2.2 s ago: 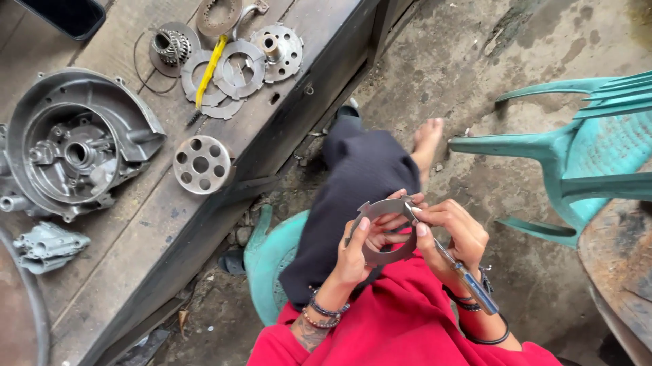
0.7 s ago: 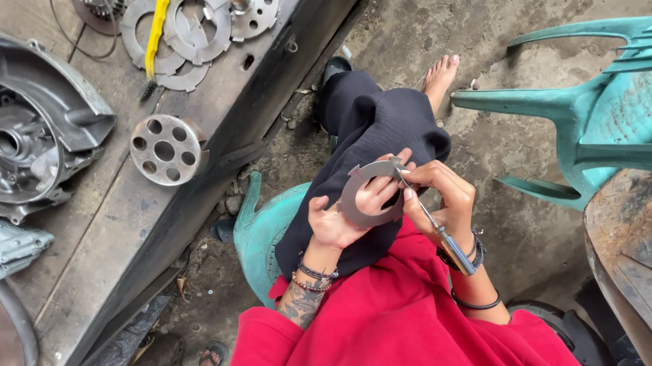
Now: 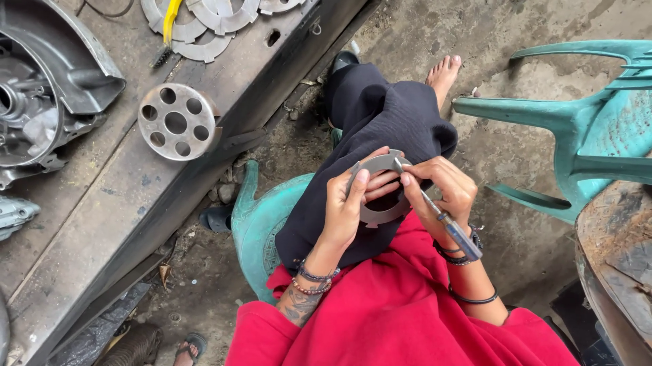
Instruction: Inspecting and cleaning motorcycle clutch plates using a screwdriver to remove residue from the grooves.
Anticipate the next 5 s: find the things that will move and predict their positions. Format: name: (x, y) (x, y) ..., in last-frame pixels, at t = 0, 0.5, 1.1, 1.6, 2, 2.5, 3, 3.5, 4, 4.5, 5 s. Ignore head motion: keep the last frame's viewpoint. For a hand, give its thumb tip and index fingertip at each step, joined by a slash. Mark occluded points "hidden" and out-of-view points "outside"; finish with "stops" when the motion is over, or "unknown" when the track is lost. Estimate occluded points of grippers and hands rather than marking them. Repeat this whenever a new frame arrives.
ring-shaped steel clutch plate with tabs: (380, 189) (379, 178) (384, 179) (379, 176) (368, 173) (370, 167) (374, 167) stops
blue-handled screwdriver: (441, 216) (447, 200) (448, 202) (440, 206) (425, 202) (424, 197) (433, 194) (436, 188) (432, 192) (434, 189) (433, 186)
left hand: (371, 169)/(388, 150) (371, 158)/(387, 142) (372, 158)/(389, 142) (364, 161)/(381, 140) (353, 160)/(366, 138) (354, 153)/(372, 134) (357, 150)/(375, 133) stops
right hand: (403, 171)/(403, 169) (402, 160)/(408, 173) (406, 165)/(410, 170) (408, 168)/(411, 155) (390, 164)/(392, 160) (389, 158)/(388, 158) (395, 157)/(395, 157) (395, 153)/(394, 151) (393, 156)/(394, 155) (395, 153)/(395, 151) (396, 148)/(396, 146)

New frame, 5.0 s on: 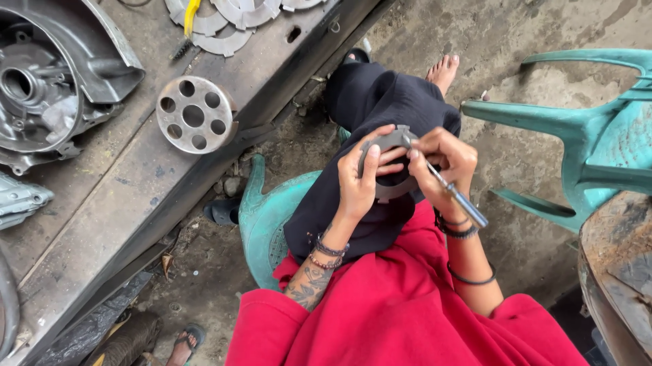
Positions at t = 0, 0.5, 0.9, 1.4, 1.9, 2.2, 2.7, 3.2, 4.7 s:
blue-handled screwdriver: (448, 187) (447, 185) (448, 187) (447, 194) (446, 193) (448, 193) (451, 194) (452, 196) (489, 187)
right hand: (413, 148)/(413, 145) (416, 145)/(416, 141) (412, 151)/(412, 150) (412, 158)/(412, 157) (411, 157)/(411, 156) (409, 159)/(409, 157) (411, 158)/(413, 156) (414, 158)/(415, 157) (466, 141)/(476, 134)

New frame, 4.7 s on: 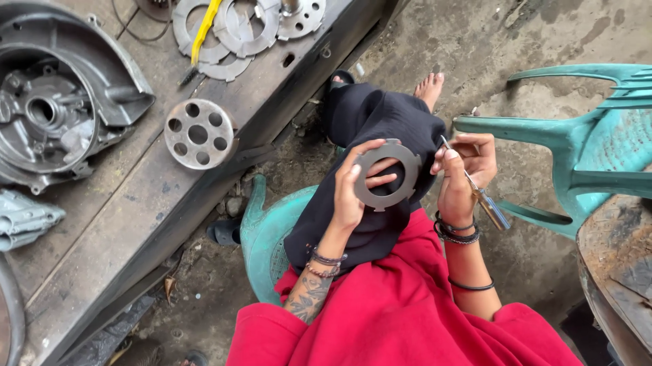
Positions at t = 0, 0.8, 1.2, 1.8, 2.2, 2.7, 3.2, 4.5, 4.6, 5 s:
blue-handled screwdriver: (476, 189) (472, 210) (433, 204) (429, 198) (436, 194) (435, 199) (437, 190) (464, 182) (457, 191) (473, 160)
left hand: (359, 162)/(382, 143) (338, 171)/(378, 133) (347, 160)/(386, 142) (372, 152)/(382, 136) (375, 154)/(385, 139) (373, 159)/(384, 144) (373, 160)/(383, 144) (368, 157)/(376, 142) (365, 158)/(372, 140) (363, 160)/(368, 143)
right hand: (451, 147)/(460, 140) (442, 170)/(438, 166) (400, 166)/(407, 161) (403, 159)/(402, 155) (403, 160)/(401, 156) (402, 164)/(400, 160) (404, 156)/(402, 151) (431, 163)/(451, 124) (428, 159)/(436, 130) (447, 158)/(416, 185)

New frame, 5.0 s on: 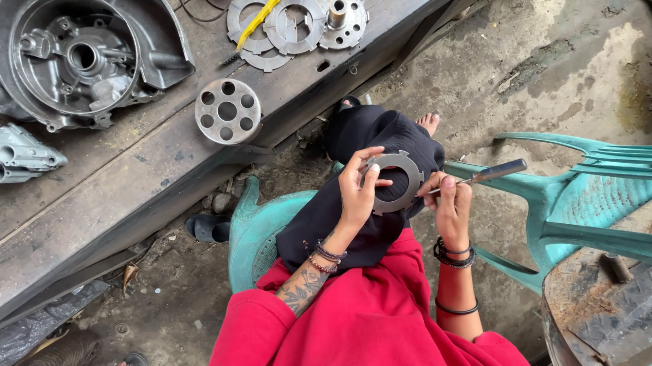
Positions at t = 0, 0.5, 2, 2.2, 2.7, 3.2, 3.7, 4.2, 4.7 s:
ring-shaped steel clutch plate with tabs: (390, 182) (379, 178) (244, 105) (254, 95) (246, 96) (252, 97) stops
blue-handled screwdriver: (473, 180) (479, 186) (456, 172) (455, 172) (484, 172) (429, 173) (413, 174) (362, 132) (337, 94)
left hand: (375, 165)/(382, 150) (354, 159)/(362, 148) (210, 98)/(209, 80) (222, 89)/(221, 70) (217, 95)/(208, 75) (120, 199)/(145, 195) (159, 204)/(159, 211) (178, 102)/(175, 99) outside
right hand: (451, 174)/(417, 196) (457, 172)/(440, 167) (438, 159)/(420, 165) (438, 158)/(420, 164) (466, 156)/(447, 156) (408, 157)/(387, 153) (390, 157)/(371, 155) (348, 110)/(334, 108) (323, 69)/(314, 74)

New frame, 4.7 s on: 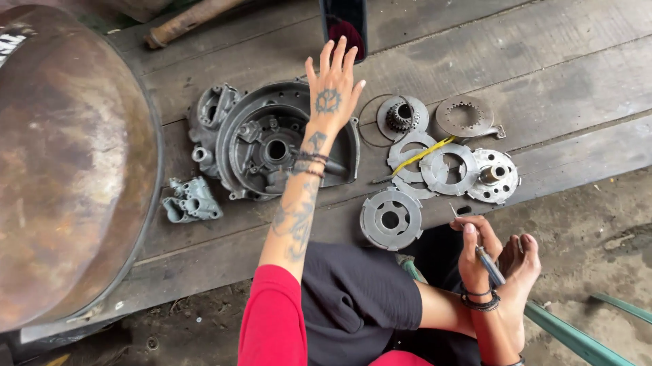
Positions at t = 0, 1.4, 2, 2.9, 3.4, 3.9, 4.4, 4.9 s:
blue-handled screwdriver: (479, 249) (448, 179) (371, 97) (417, 108) (453, 223) (444, 227) (436, 224) (445, 221)
left hand: (362, 82)/(354, 49) (376, 201)/(380, 192) (369, 213)/(384, 203) (369, 212)/(384, 205) (371, 197)/(378, 196) (370, 196)/(378, 201) (373, 195)/(377, 196) (375, 200)/(379, 187)
right hand: (471, 223)/(458, 221) (426, 155)/(412, 159) (357, 87)/(364, 83) (400, 85)/(387, 68) (413, 202)/(412, 204) (404, 207)/(408, 206) (400, 203)/(403, 203) (404, 201)/(409, 202)

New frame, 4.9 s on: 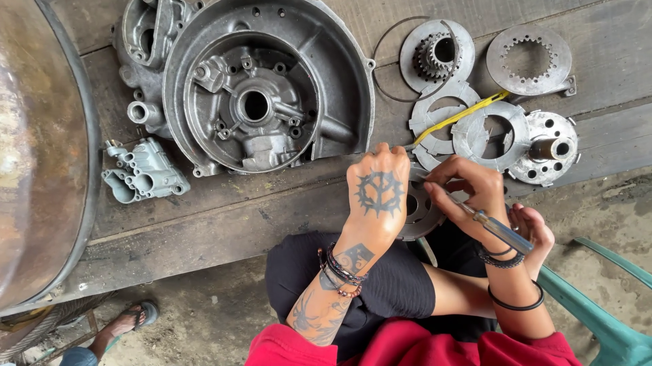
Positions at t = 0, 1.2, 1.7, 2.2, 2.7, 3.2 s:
blue-handled screwdriver: (477, 216) (462, 211) stops
left hand: (386, 175)/(392, 159) (388, 173)/(391, 170) (387, 173)/(393, 177) (388, 175)/(395, 175) (392, 171)/(393, 171) (393, 171)/(395, 169)

